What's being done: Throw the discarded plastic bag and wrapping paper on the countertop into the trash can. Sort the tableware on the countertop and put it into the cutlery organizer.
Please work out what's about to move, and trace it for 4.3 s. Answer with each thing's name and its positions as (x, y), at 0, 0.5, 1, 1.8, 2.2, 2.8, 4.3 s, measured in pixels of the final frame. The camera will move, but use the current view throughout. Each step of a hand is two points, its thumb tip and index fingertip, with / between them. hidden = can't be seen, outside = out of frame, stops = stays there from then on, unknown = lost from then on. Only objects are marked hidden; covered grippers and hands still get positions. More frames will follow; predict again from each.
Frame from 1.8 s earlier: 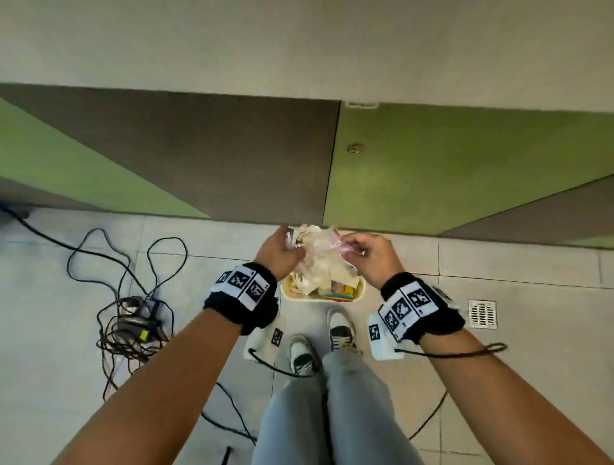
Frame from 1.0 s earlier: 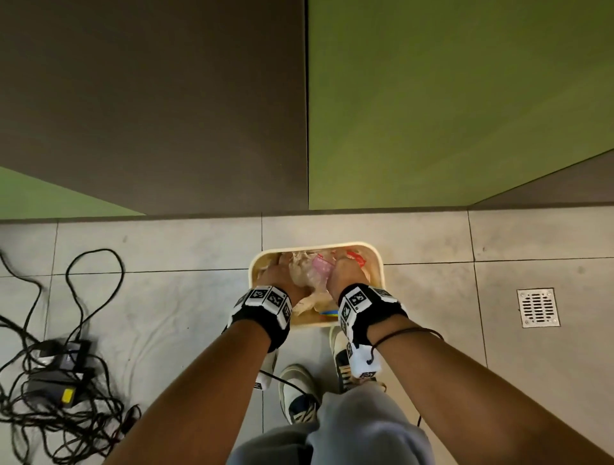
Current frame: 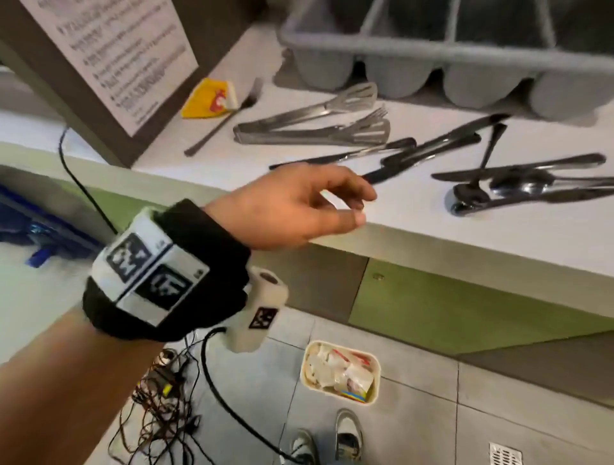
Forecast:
yellow wrapper: (208, 100) (208, 100) hidden hidden hidden hidden (326, 358)

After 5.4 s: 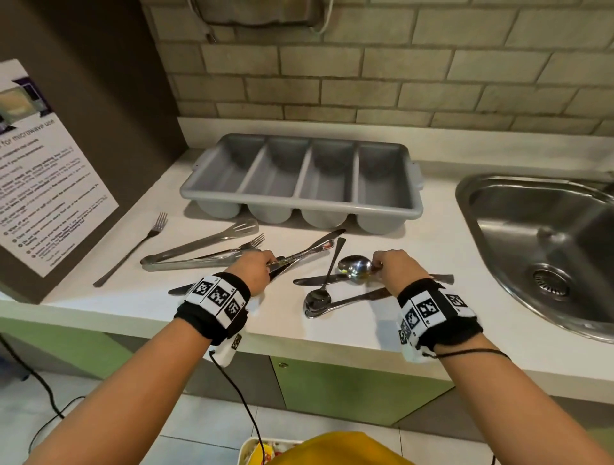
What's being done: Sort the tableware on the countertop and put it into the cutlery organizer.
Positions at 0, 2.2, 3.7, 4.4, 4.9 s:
metal tongs: (201, 250) (201, 250) (359, 110) (381, 157) (379, 174)
metal fork: (131, 250) (131, 250) (314, 113) (327, 187) (327, 187)
metal spoon: (376, 269) (284, 179) stops
table knife: (293, 258) (240, 180) stops

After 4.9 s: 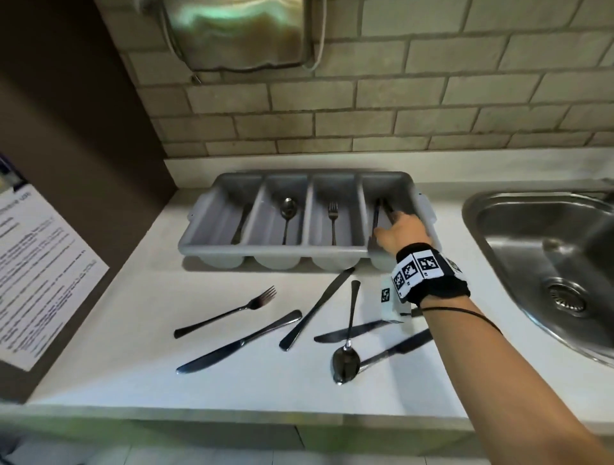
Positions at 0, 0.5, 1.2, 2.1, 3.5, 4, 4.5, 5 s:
table knife: (240, 342) (240, 342) (255, 327) (279, 272) hidden (237, 224) stops
table knife: (318, 308) (318, 308) (318, 308) (318, 308) (318, 308) (318, 308) (318, 308) (323, 297)
table knife: (365, 328) (365, 328) (360, 332) (403, 304) hidden (240, 226) stops

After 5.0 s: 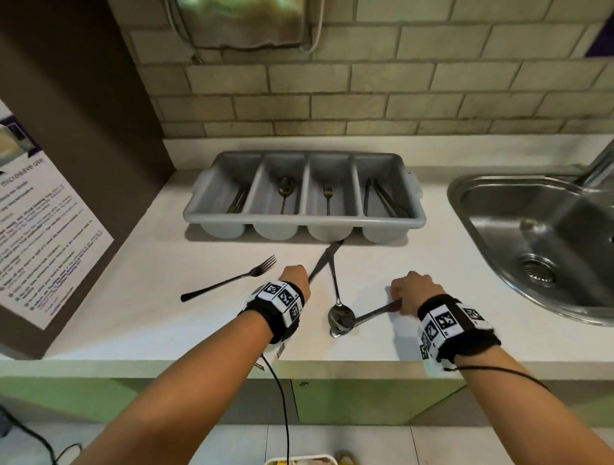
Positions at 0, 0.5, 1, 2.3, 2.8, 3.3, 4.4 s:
metal fork: (230, 279) (230, 279) (230, 279) (230, 279) (230, 279) (230, 279) (236, 233)
metal spoon: (338, 293) (338, 293) (338, 293) (338, 293) (338, 293) (338, 293) (326, 243)
table knife: (319, 265) (300, 269) (307, 214) hidden (238, 196) stops
table knife: (374, 314) (381, 314) (337, 236) hidden (241, 197) stops
left hand: (303, 287)/(300, 278) (279, 291)/(278, 283) (294, 237)/(310, 249) unknown
right hand: (398, 302)/(394, 299) (411, 304)/(405, 310) (362, 264)/(356, 254) unknown

